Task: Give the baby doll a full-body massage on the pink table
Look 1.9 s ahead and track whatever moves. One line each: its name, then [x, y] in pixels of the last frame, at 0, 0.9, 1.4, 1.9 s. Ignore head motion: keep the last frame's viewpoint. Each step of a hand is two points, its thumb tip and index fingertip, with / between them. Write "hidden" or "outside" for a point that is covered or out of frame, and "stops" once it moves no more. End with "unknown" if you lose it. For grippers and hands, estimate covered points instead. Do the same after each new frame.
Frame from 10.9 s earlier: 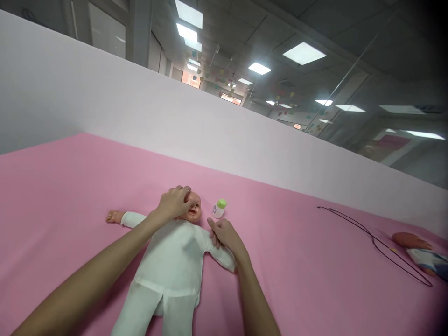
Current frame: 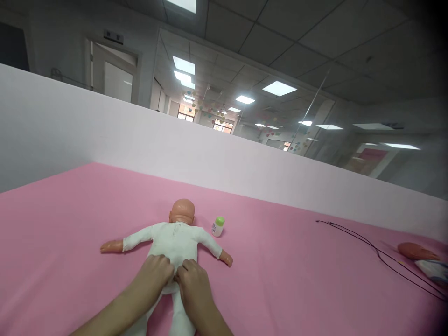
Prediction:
right hand: [182, 274]/[177, 281] [187, 239]/[182, 239] [185, 250]/[183, 254] [185, 263]/[182, 269]

